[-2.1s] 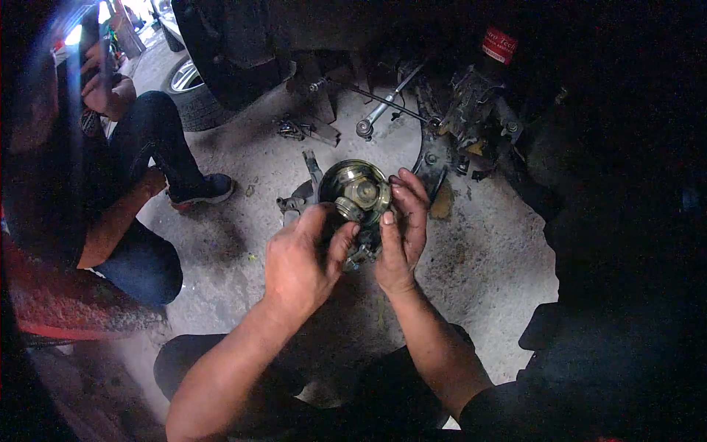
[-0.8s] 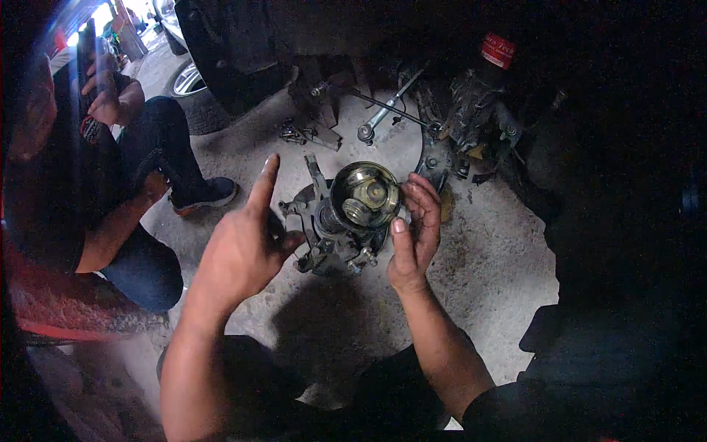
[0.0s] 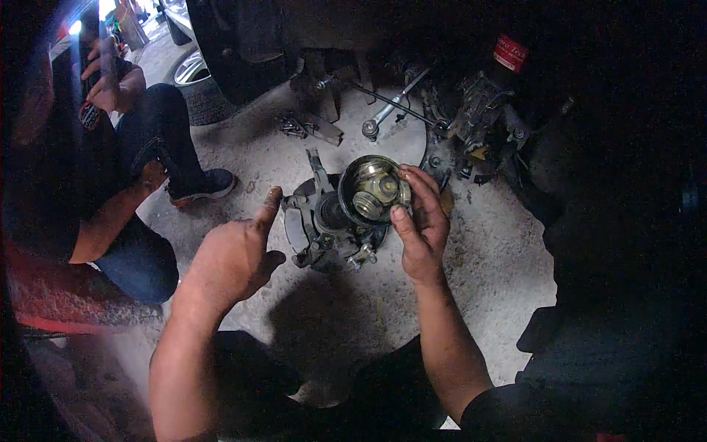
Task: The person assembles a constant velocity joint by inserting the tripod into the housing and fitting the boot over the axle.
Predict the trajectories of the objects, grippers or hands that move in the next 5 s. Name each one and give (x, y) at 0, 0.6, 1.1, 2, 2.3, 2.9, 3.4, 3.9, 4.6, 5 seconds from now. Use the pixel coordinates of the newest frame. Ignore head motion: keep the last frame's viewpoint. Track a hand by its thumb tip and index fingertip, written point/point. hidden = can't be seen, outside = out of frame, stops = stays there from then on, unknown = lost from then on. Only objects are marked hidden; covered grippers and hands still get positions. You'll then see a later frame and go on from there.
steel tripod roller ring: (404, 194) (406, 195) (405, 193) (418, 193) (420, 192) (410, 193) (420, 196) (412, 195) (408, 195) (403, 196)
left hand: (274, 259)/(273, 185) (287, 253)/(289, 185) (286, 254)/(292, 186) (277, 257)/(284, 186) (283, 257)/(291, 189) (324, 259)/(348, 191) (381, 276)/(400, 213) (376, 277)/(387, 216) (349, 242)/(336, 227) (355, 233)/(335, 223)
right hand: (396, 210)/(404, 174) (398, 218)/(405, 177) (399, 215)/(407, 175) (419, 214)/(412, 175) (415, 214)/(408, 174) (405, 216)/(399, 175) (418, 220)/(407, 173) (407, 217)/(405, 175) (397, 217)/(403, 176) (391, 217)/(399, 176)

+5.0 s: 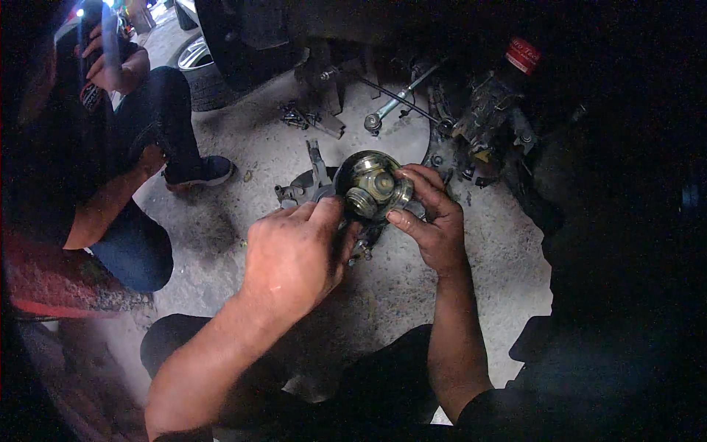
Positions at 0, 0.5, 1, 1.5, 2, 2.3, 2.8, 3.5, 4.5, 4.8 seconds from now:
CV axle with tripod joint and black boot: (372, 185) (368, 185) (341, 182) (313, 185) (322, 182) (332, 180) (336, 184) (337, 184) (349, 187) (348, 188)
steel tripod roller ring: (402, 194) (395, 193) (365, 190) (341, 193) (348, 189) (358, 187) (363, 189) stops
left hand: (350, 230)/(330, 219) (351, 232)/(332, 217) (339, 222)/(309, 212) (310, 223)/(284, 201) (318, 221)/(288, 200) (324, 220)/(297, 191) (332, 236)/(297, 153) (268, 268)/(250, 196) (301, 289)/(301, 280) (306, 239)/(287, 227)
right hand: (388, 216)/(399, 174) (384, 213)/(394, 171) (355, 216)/(367, 169) (328, 218)/(340, 168) (335, 217)/(346, 167) (344, 214)/(353, 166) (348, 215)/(359, 167) (368, 236)/(387, 152) (321, 242)/(341, 218) (323, 233)/(337, 209)

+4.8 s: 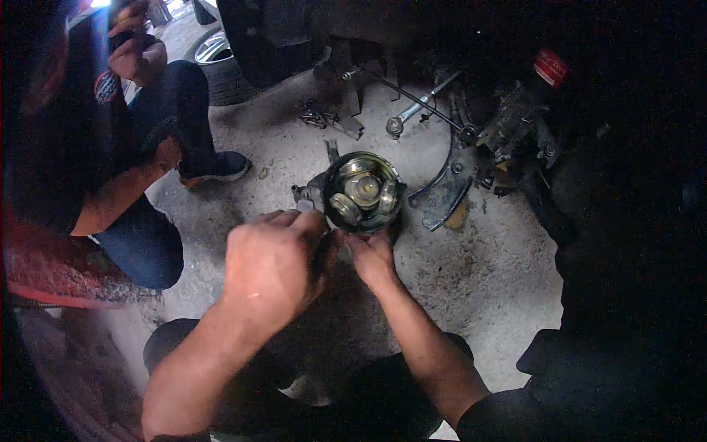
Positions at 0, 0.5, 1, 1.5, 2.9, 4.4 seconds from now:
left hand: (323, 246)/(305, 232) (336, 221)/(318, 210) (346, 217)/(329, 203) (340, 225)/(323, 207) (332, 323)/(328, 314) (337, 331)/(333, 321)
right hand: (337, 236)/(352, 212) (364, 223)/(379, 198) (338, 276)/(350, 238) (327, 287)/(334, 244) (330, 289)/(335, 242) (302, 272)/(318, 267)

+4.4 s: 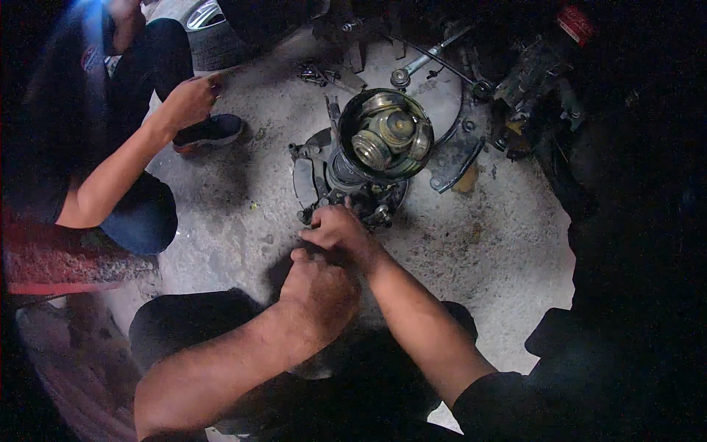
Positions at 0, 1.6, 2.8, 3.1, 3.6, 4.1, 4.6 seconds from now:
left hand: (338, 302)/(334, 291) (261, 289)/(255, 231) (249, 329)/(238, 295) (209, 364)/(201, 328) (228, 367)/(229, 335) (232, 362)/(242, 316) (235, 354)/(238, 288)
right hand: (303, 235)/(320, 230) (413, 245)/(468, 207) (365, 301)/(374, 226) (504, 281)/(565, 204) (326, 375)/(346, 328) (348, 363)/(371, 301) (373, 332)/(426, 281)

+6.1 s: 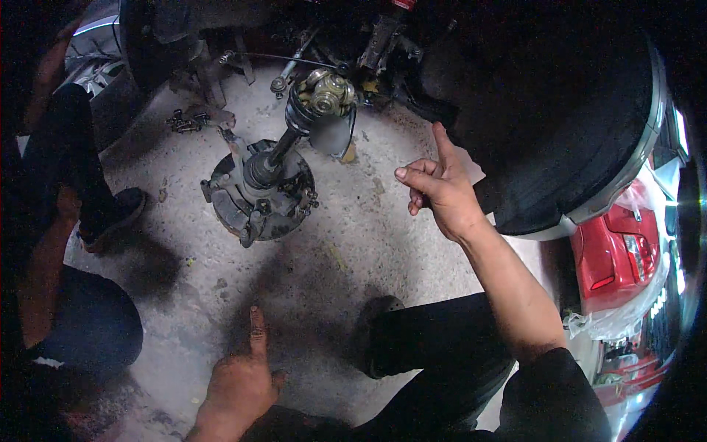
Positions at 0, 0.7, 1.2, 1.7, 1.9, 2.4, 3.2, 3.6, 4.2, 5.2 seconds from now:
CV axle with tripod joint and black boot: (320, 101) (320, 101) (320, 101) (320, 101) (320, 101) (320, 101) (320, 101) (320, 101) (304, 98) (312, 95)
left hand: (280, 380)/(246, 311) (288, 385)/(255, 314) (292, 379)/(256, 308) (287, 375)/(249, 306) (287, 373)/(250, 304) (293, 374)/(259, 305) (282, 387)/(252, 344) (338, 376)/(291, 344) (341, 408)/(277, 372) (330, 425)/(278, 387)
right hand: (400, 173)/(439, 132) (412, 158)/(444, 121) (386, 154)/(422, 113) (368, 152)/(416, 104) (378, 148)/(421, 103) (340, 205)/(372, 140) (251, 262)/(269, 211) (254, 190)/(275, 163) (278, 171)/(287, 151) (261, 231)/(269, 202)

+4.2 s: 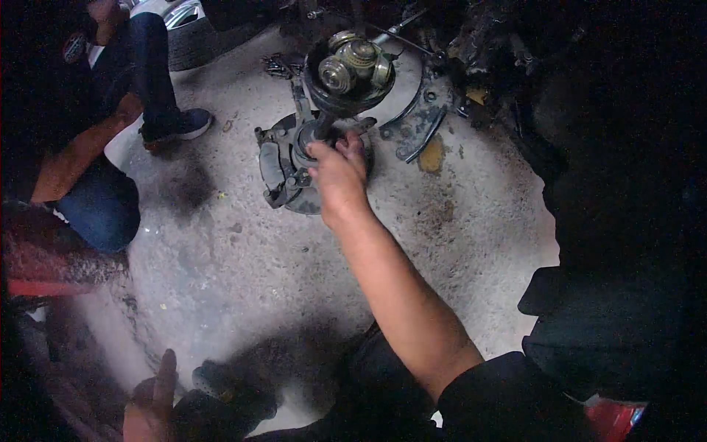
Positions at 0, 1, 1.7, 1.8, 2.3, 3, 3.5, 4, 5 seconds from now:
CV axle with tripod joint and black boot: (349, 73) (376, 76) stops
left hand: (214, 397)/(184, 332) (204, 400)/(184, 343) stops
right hand: (309, 148)/(337, 130) (293, 201)/(322, 176) (290, 192)/(300, 179) (290, 195)/(309, 176) (288, 196)/(319, 174) (288, 195)/(318, 173) (288, 196)/(317, 171) (289, 195)/(318, 172) (283, 196)/(316, 173)

